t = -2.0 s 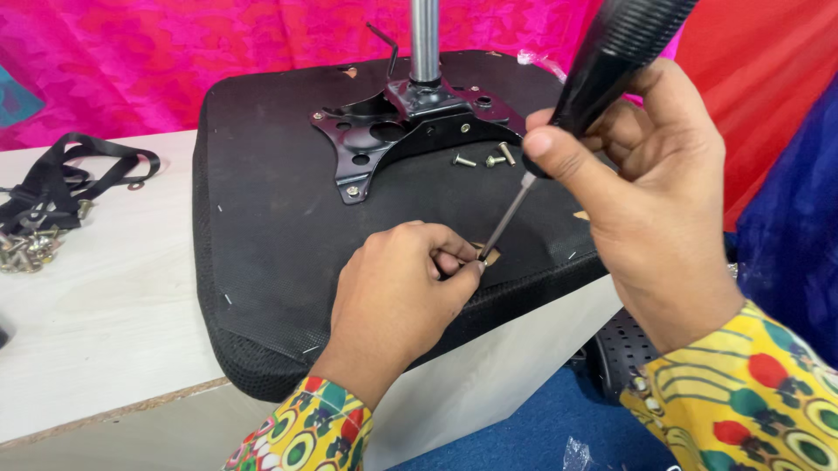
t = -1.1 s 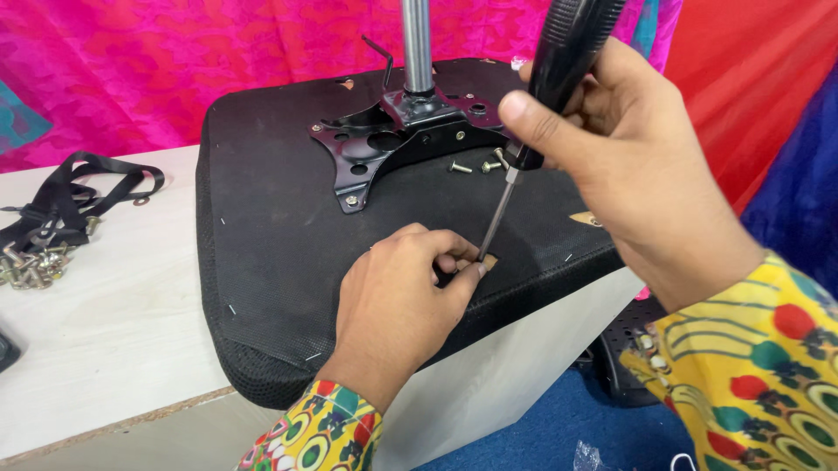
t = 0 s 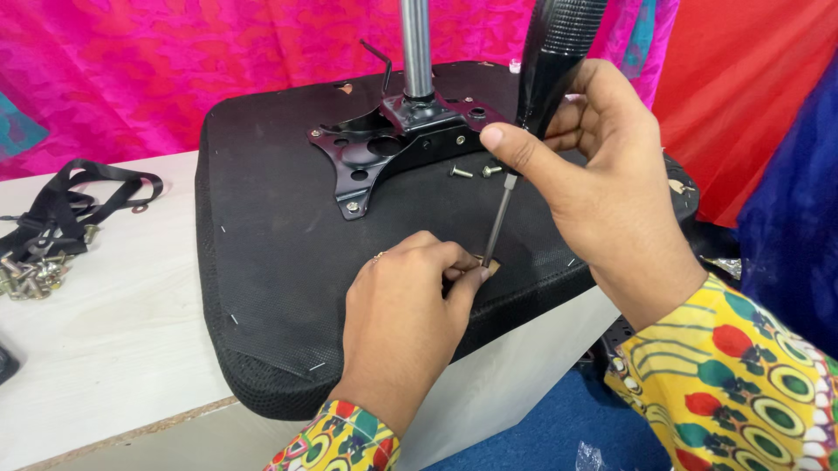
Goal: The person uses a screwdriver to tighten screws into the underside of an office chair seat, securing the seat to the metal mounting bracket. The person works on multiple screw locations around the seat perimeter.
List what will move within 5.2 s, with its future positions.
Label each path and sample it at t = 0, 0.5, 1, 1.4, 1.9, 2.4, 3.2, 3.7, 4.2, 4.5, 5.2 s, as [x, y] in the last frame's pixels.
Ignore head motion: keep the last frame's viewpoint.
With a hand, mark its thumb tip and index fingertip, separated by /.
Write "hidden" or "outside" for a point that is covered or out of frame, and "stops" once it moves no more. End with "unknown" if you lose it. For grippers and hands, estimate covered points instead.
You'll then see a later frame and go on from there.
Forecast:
black-handled screwdriver: [530, 124] [528, 130] [529, 127] [546, 127] [544, 127] [540, 126] [536, 122] [535, 127] [546, 136] [548, 127] [539, 129]
left hand: [486, 275]/[473, 273] [485, 278]/[482, 269] [485, 280]/[479, 269] [484, 278]/[481, 268] [485, 278]/[480, 269] [486, 278]/[481, 267] [486, 276]/[480, 265] [485, 277]/[477, 268] [482, 289]/[479, 272] [484, 288]/[475, 272] [490, 293]/[474, 272]
right hand: [488, 132]/[517, 80] [519, 147]/[505, 104] [518, 131]/[507, 89] [512, 114]/[537, 66] [502, 124]/[526, 51] [502, 161]/[522, 94] [509, 128]/[517, 77] [516, 123]/[548, 64] [513, 138]/[560, 71] [535, 125]/[529, 86] [539, 119]/[530, 66]

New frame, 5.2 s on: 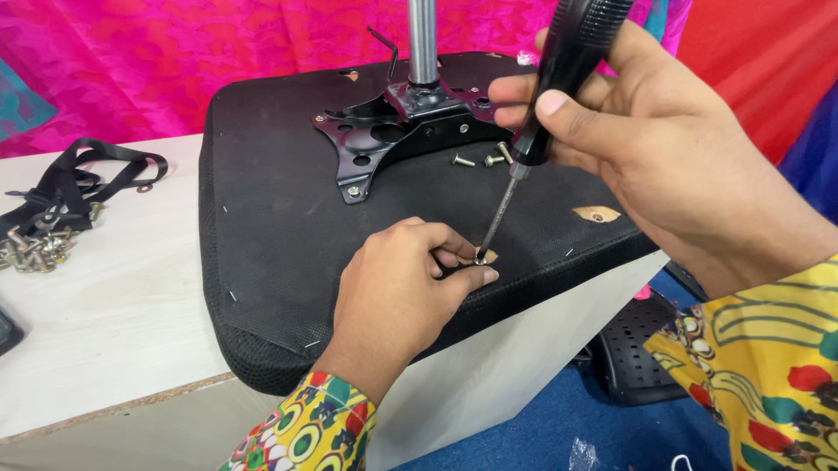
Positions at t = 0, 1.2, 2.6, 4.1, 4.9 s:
black-handled screwdriver: [546, 115] [552, 118] [534, 115] [523, 118] [553, 115]
right hand: [546, 104]/[539, 50] [540, 106]/[525, 56] [522, 138]/[536, 63] [485, 137]/[508, 80] [516, 126]/[521, 79]

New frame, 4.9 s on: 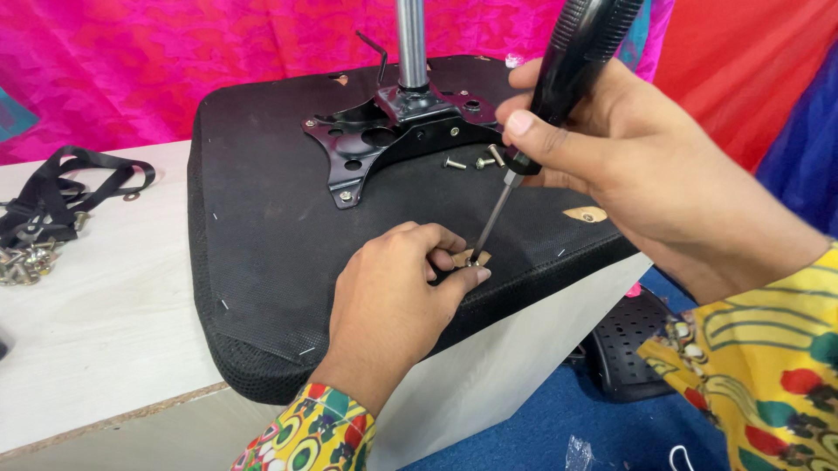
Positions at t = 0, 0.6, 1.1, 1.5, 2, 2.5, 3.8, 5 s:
black-handled screwdriver: [541, 118] [523, 120] [506, 124] [484, 124] [498, 125] [510, 123] [513, 125] [524, 125]
left hand: [481, 279]/[463, 253] [480, 279]/[463, 255] [484, 274]/[463, 247] [485, 241]/[471, 240] [483, 246]/[483, 233] [474, 243]/[486, 230] [477, 237]/[484, 229] [488, 251]/[491, 232]
right hand: [504, 129]/[508, 82] [502, 135]/[502, 94] [457, 168]/[493, 98] [520, 115]/[502, 15] [481, 157]/[482, 93] [482, 136]/[502, 62] [469, 162]/[489, 110] [518, 143]/[501, 99]

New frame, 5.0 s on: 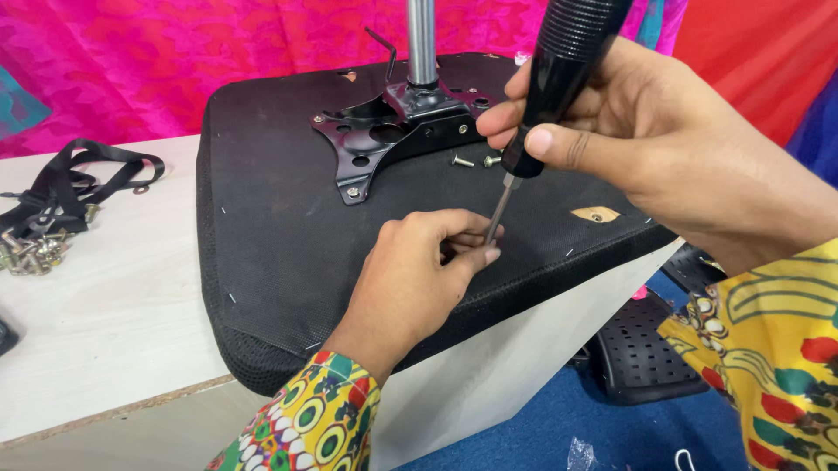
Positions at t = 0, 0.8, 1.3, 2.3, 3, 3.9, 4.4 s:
black-handled screwdriver: [540, 120] [545, 122] [556, 130] [562, 119] [547, 126] [587, 129] [559, 123]
left hand: [498, 249]/[501, 230] [494, 270]/[485, 242] [496, 275]/[487, 228] [488, 261]/[487, 244] [500, 277]/[483, 237] [490, 258]/[486, 244] [493, 268]/[484, 242]
right hand: [533, 139]/[516, 94] [512, 145]/[538, 69] [531, 162]/[520, 141] [555, 132]/[538, 76] [508, 162]/[541, 73] [534, 142]/[532, 72] [549, 83]/[545, 72]

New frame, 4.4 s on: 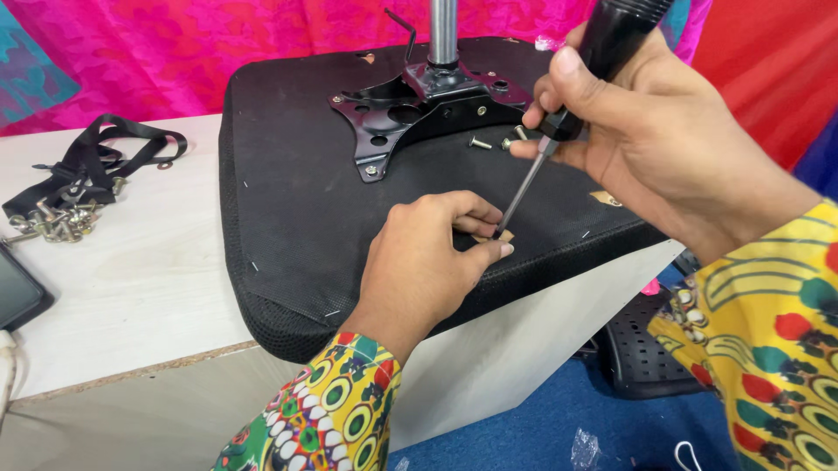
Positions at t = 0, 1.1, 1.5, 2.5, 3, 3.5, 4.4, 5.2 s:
black-handled screwdriver: [576, 102] [570, 110] [567, 102] [720, 147] [737, 147] [721, 112] [721, 103] [705, 110]
small silver screw: [481, 144] [481, 144] [481, 144] [481, 144] [481, 144] [513, 155] [585, 179] [593, 195]
left hand: [505, 250]/[496, 225] [504, 251]/[493, 224] [507, 250]/[497, 222] [503, 238]/[501, 237] [548, 207]/[541, 187] [528, 138]/[507, 136] [597, 187]/[591, 171] [613, 208]/[604, 188]
right hand: [567, 61]/[563, 50] [544, 144]/[551, 102] [523, 134]/[559, 88] [759, 132]/[719, 155] [753, 122]/[723, 148] [718, 85]/[705, 116] [742, 74]/[716, 103] [718, 78]/[697, 104]

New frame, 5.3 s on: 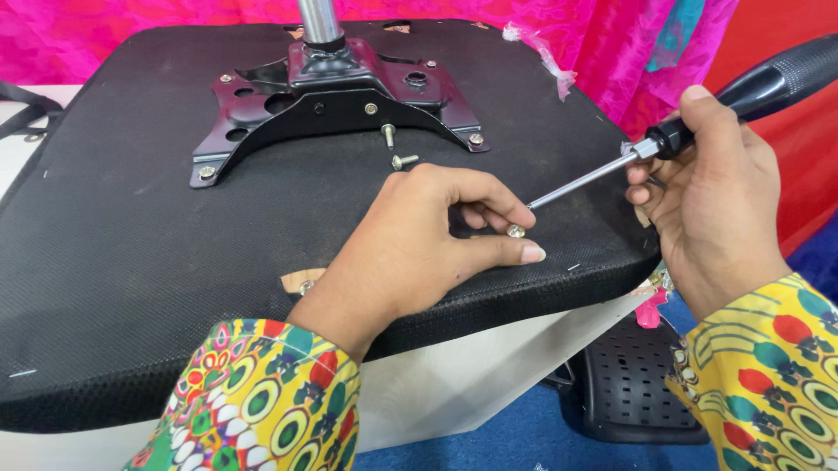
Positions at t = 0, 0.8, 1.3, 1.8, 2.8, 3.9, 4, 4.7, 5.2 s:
black-handled screwdriver: [678, 133] [677, 135] [677, 136] [678, 136] [689, 78] [632, 56] [619, 51] [613, 43] [618, 40]
left hand: [530, 256]/[524, 225] [522, 243]/[531, 198] [515, 237]/[533, 197] [532, 254]/[528, 203] [520, 247]/[514, 217] [526, 249]/[516, 221] [525, 247]/[512, 222] [525, 256]/[502, 234] [527, 248]/[501, 235]
right hand: [697, 93]/[670, 125] [694, 94]/[668, 127] [693, 95]/[666, 126] [692, 95]/[665, 125] [719, 21]/[679, 88] outside outside outside outside

